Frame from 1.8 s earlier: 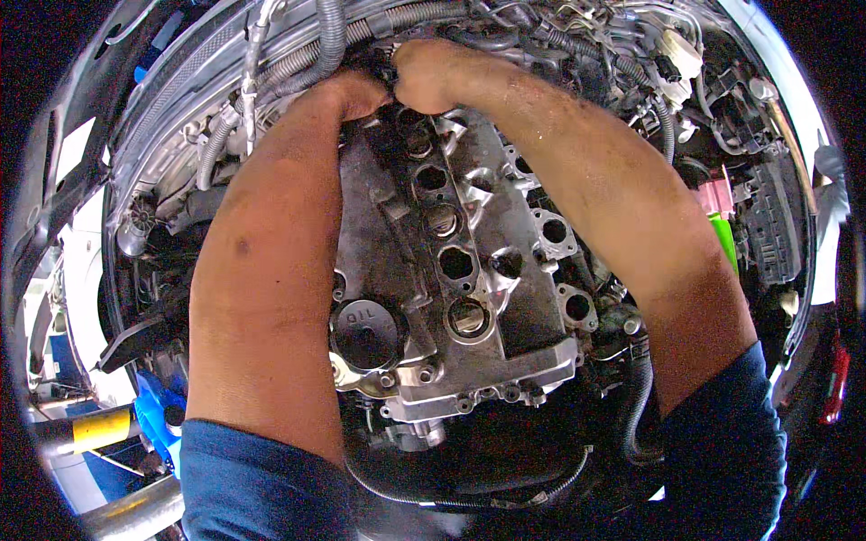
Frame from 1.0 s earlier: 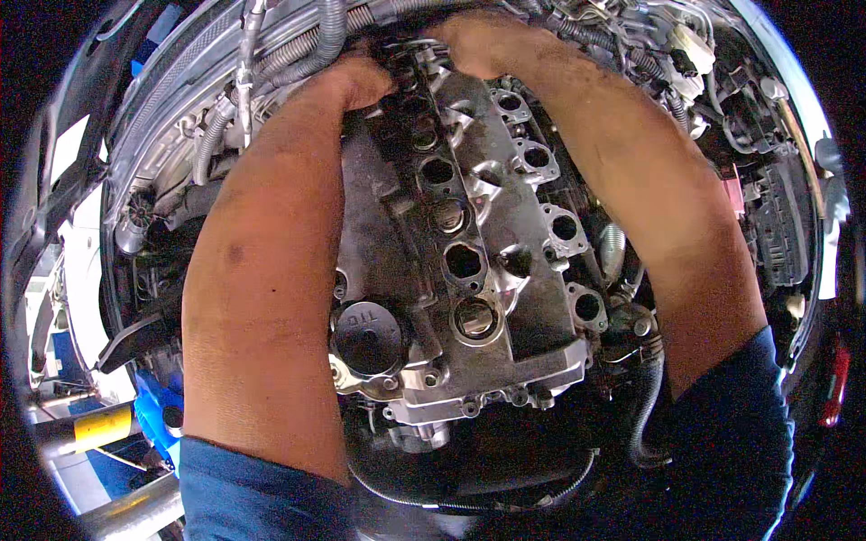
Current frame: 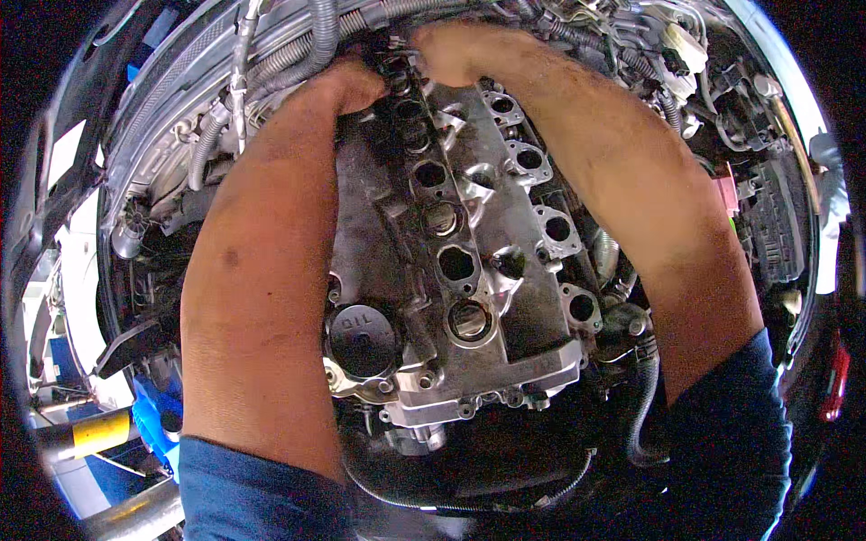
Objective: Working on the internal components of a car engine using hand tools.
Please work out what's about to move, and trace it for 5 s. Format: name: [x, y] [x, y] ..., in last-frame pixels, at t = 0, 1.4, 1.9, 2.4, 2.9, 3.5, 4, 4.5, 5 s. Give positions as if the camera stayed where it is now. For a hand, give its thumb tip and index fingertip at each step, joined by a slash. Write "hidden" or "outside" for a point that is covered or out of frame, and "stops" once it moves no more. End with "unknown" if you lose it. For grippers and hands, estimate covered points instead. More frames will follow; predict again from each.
chrome ratchet wrench: [402, 45] [403, 45] [417, 44] [407, 46] [397, 49] [435, 44] [392, 51] [431, 39] [430, 39]
left hand: [372, 90]/[376, 89] [374, 96]/[375, 95] [381, 89]/[379, 87] [373, 92]/[375, 86] [380, 86]/[380, 87] [373, 85]/[371, 81] [381, 88]/[377, 86] [382, 72]/[378, 69] [381, 87]/[379, 84]
right hand: [429, 65]/[421, 55] [440, 69]/[450, 63] [449, 70]/[457, 57] [468, 50]/[470, 49] [418, 91]/[430, 76] [479, 60]/[479, 52] [399, 87]/[432, 62] [462, 49]/[469, 45] [476, 57]/[474, 45]

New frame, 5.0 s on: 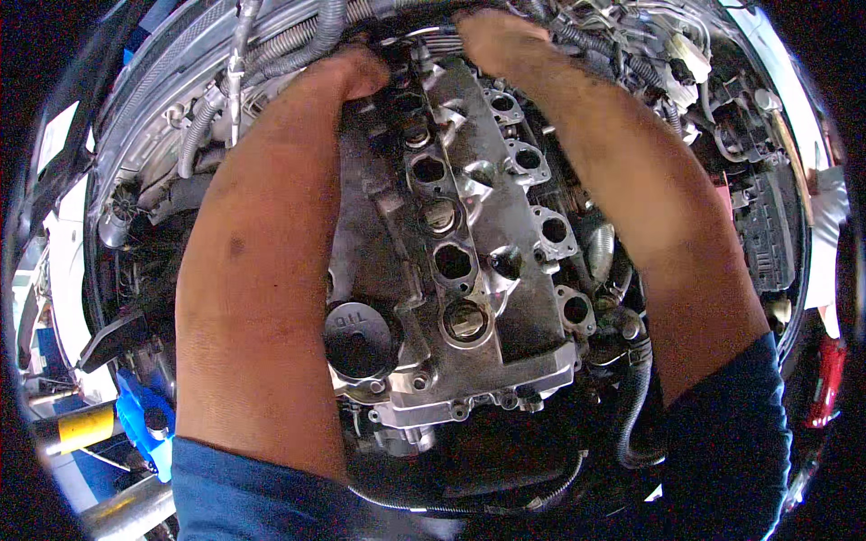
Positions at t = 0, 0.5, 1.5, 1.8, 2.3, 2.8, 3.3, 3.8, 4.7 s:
chrome ratchet wrench: [433, 34] [424, 38] [421, 49] [421, 47] [417, 53] [385, 68] [378, 84] [376, 207] outside
left hand: [379, 80]/[377, 77] [374, 81]/[372, 80] [376, 73]/[369, 32] [378, 71]/[372, 28] [376, 73]/[368, 31] [382, 126]/[354, 119] [392, 114]/[365, 115] [266, 278]/[220, 214] outside/[433, 520]
right hand: [479, 54]/[477, 41] [459, 55]/[452, 40] [436, 60]/[431, 40] [440, 64]/[444, 49] [444, 66]/[424, 50] [428, 66]/[410, 56] [426, 87]/[412, 78] [471, 225]/[425, 174] outside

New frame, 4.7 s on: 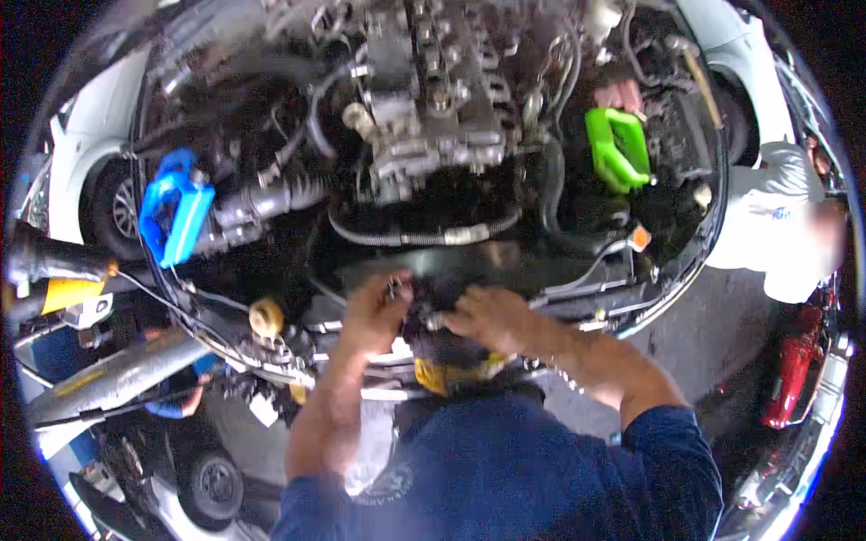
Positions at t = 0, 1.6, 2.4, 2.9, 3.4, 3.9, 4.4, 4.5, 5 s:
small metal socket: [396, 288] outside outside hidden hidden hidden hidden hidden hidden
left hand: [406, 294]/[402, 277] [418, 73]/[385, 61] [417, 69]/[385, 60] [415, 72]/[386, 60] [418, 91]/[388, 64] [419, 95]/[389, 66] [421, 93]/[394, 67] [422, 94]/[395, 68] [419, 76]/[392, 67]
right hand: [471, 333]/[442, 318] outside outside outside outside outside outside outside outside

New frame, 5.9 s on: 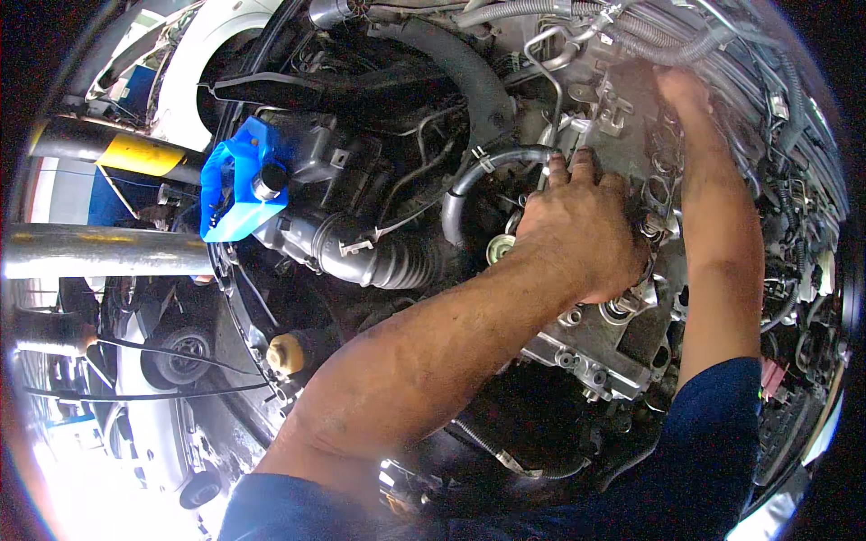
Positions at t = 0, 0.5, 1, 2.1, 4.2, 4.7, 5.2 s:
left hand: [631, 237]/[599, 181] [635, 232]/[599, 183] [633, 239]/[598, 181] [622, 265]/[602, 186] stops

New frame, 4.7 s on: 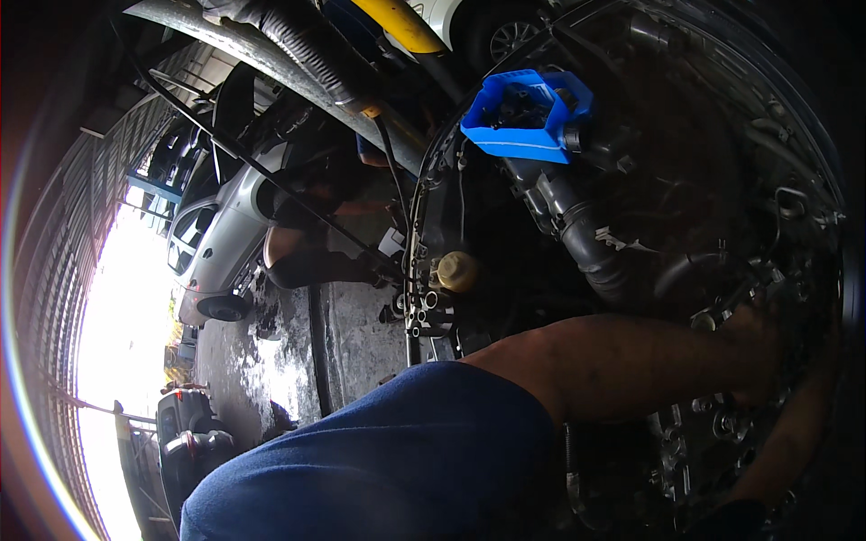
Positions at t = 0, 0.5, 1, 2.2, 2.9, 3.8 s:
left hand: [745, 394]/[776, 320] [747, 393]/[763, 338] [766, 377]/[772, 322] [749, 299]/[759, 290] [485, 467]/[494, 466] outside/[444, 534]

